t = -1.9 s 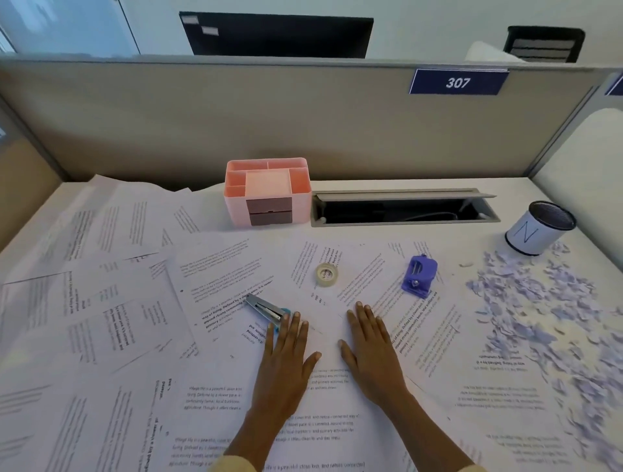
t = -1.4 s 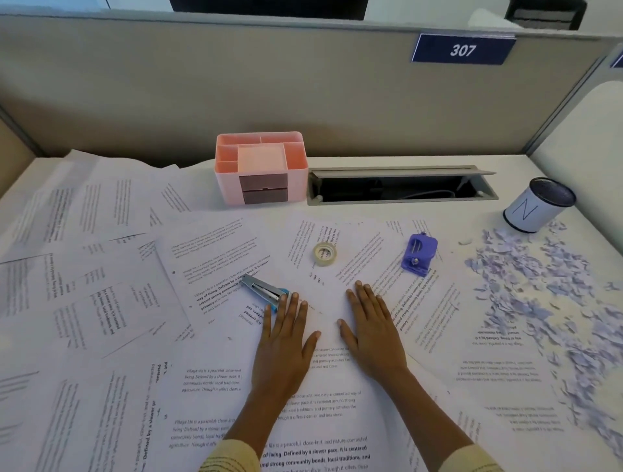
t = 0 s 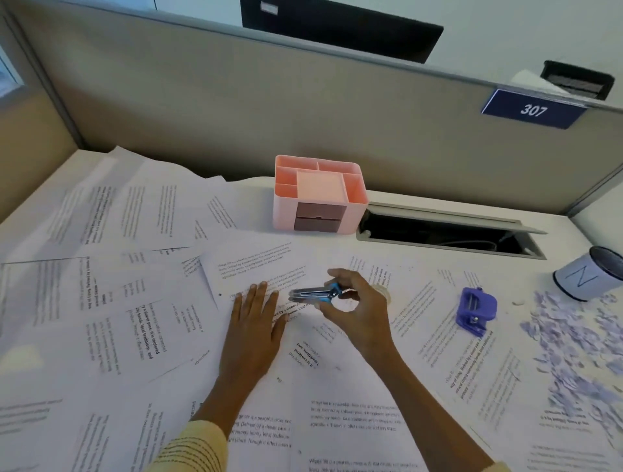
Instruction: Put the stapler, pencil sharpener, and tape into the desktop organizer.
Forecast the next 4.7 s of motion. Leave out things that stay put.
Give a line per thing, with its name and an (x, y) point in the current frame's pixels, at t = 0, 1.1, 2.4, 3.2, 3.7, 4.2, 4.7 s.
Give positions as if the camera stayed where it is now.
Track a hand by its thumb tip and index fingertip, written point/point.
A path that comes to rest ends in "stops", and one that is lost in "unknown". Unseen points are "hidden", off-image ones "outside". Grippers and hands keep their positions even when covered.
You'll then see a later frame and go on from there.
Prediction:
blue and silver stapler: (315, 294) (293, 189) stops
purple pencil sharpener: (476, 310) (476, 310) (476, 310) (476, 310) (465, 280) (403, 194) (368, 181)
right hand: (316, 300)/(328, 270) (293, 200)/(293, 186) (359, 218)/(356, 207) (484, 310)/(483, 324) (468, 273)/(482, 277) (408, 197)/(411, 189) (366, 171)/(389, 164)

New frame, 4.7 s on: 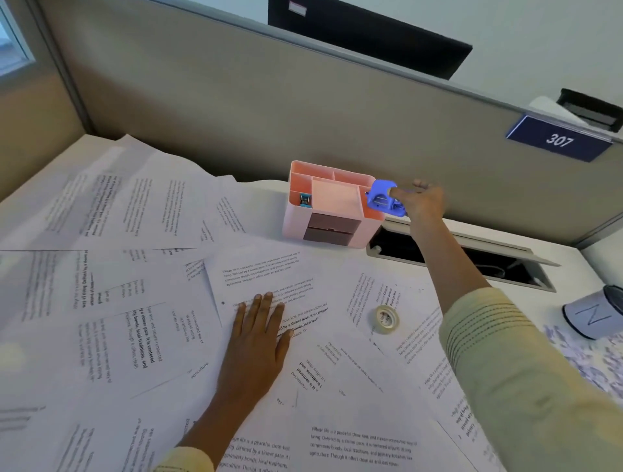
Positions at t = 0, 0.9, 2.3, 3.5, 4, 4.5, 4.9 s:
purple pencil sharpener: (386, 198) (374, 208) stops
roll of tape: (385, 318) (385, 318) (386, 315) (350, 207) (345, 195) (341, 196) (339, 196)
right hand: (387, 187)/(409, 182) (375, 191)/(390, 199) (374, 325)/(378, 305) (342, 217)/(357, 196) (338, 200)/(352, 182) stops

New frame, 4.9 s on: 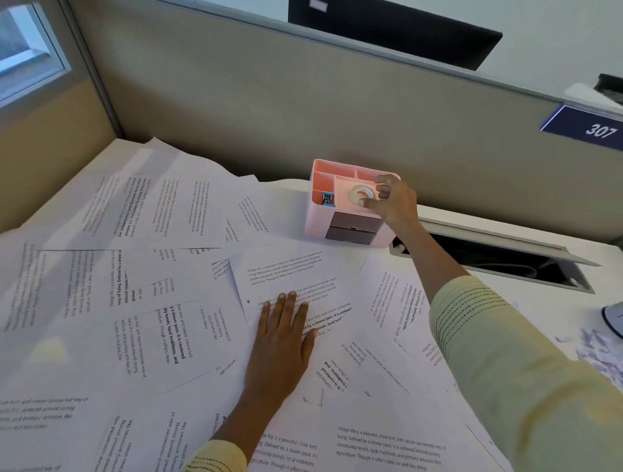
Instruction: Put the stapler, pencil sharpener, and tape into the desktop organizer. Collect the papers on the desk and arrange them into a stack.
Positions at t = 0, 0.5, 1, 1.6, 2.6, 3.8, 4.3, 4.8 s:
main stack of printed papers: (391, 440) (391, 440) (391, 440) (391, 440) (391, 440) (391, 440) (339, 447) (336, 446)
left hand: (312, 327)/(302, 310) (310, 320)/(295, 320) (356, 445)/(323, 362) outside/(315, 441) outside outside outside outside
right hand: (359, 202)/(375, 181) (384, 302)/(391, 280) (460, 420)/(466, 396) outside outside outside outside outside

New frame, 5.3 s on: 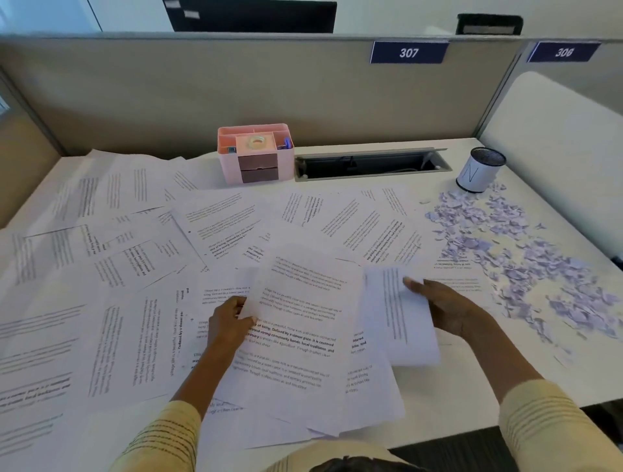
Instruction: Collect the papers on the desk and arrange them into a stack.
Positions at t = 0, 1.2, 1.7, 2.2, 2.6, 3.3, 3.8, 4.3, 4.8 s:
main stack of printed papers: (292, 336) (301, 291) (293, 275) (285, 260) (282, 233) (282, 208) (141, 268) (162, 315) (170, 284)
printed paper sheets: (399, 316) (405, 195) (367, 186) (327, 176) (348, 152) (364, 164) hidden hidden hidden
printed paper sheets: hidden (254, 346) (254, 346) (254, 346) (254, 346) (254, 346) (260, 351) (288, 320) (281, 223)
left hand: (256, 321)/(249, 305) (261, 279)/(260, 273) unknown
right hand: (404, 288)/(394, 287) (421, 163)/(419, 143) unknown

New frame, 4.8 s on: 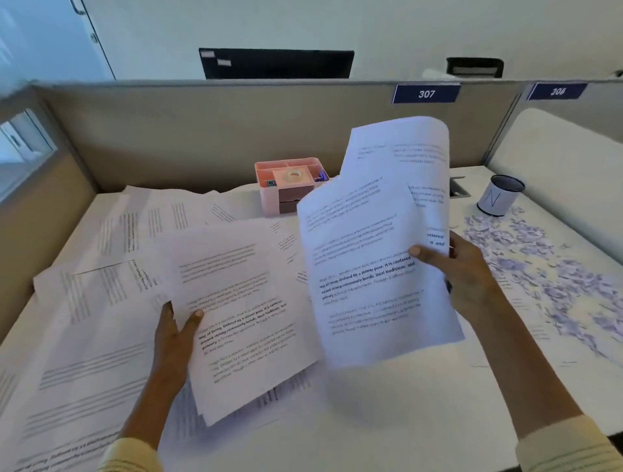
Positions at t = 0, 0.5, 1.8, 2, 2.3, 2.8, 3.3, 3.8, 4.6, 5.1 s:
main stack of printed papers: (243, 316) (326, 303) (359, 255) (355, 258) (340, 261) (328, 283) (337, 282) (350, 277) (355, 305) (343, 309)
printed paper sheets: (382, 253) (355, 273) hidden hidden hidden hidden hidden hidden hidden hidden
printed paper sheets: (487, 298) (487, 298) (487, 298) (487, 298) (487, 298) (487, 283) (498, 274) (517, 214) (383, 280) (353, 283)
left hand: (203, 308)/(186, 291) (288, 284)/(281, 268) (334, 273)/(323, 248) (344, 286)/(329, 273) (319, 278)/(317, 275) (319, 297)/(305, 284) (323, 294)/(313, 283) (338, 286)/(322, 271) (314, 290)/(326, 298) (315, 322)/(306, 311)
right hand: (413, 252)/(412, 231) (381, 264)/(388, 258) (394, 272)/(394, 258) (389, 289)/(387, 275) (430, 314)/(447, 283) (450, 314)/(455, 284) (487, 278)/(484, 274) (540, 212)/(544, 214) (363, 357)/(364, 344) (349, 317)/(351, 325)

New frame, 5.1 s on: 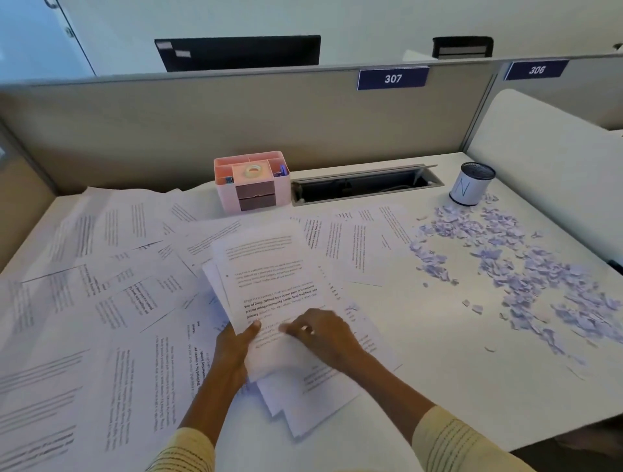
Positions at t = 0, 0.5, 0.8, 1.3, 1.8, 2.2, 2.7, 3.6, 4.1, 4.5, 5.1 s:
main stack of printed papers: (287, 311) (311, 285) (330, 269) (327, 255) (293, 248) (279, 270) (315, 294) (316, 295) (322, 311) (322, 313) (311, 314)
left hand: (260, 324)/(255, 314) (280, 290)/(275, 277) (299, 276)/(294, 262) (302, 268)/(296, 254) (272, 267)/(267, 257) (264, 285)/(259, 274) (296, 293)/(294, 280) (282, 298)/(282, 285) (284, 313)/(286, 317) (274, 310)/(283, 317) (278, 336)/(271, 320)
right hand: (282, 322)/(294, 328) (376, 291)/(381, 279) (414, 274)/(413, 271) (398, 277)/(401, 274) (441, 244)/(442, 239) (454, 207)/(459, 202) (427, 212)/(430, 210) (367, 139)/(367, 148) (294, 270)/(271, 256) (375, 253)/(379, 254) (349, 234)/(353, 235)

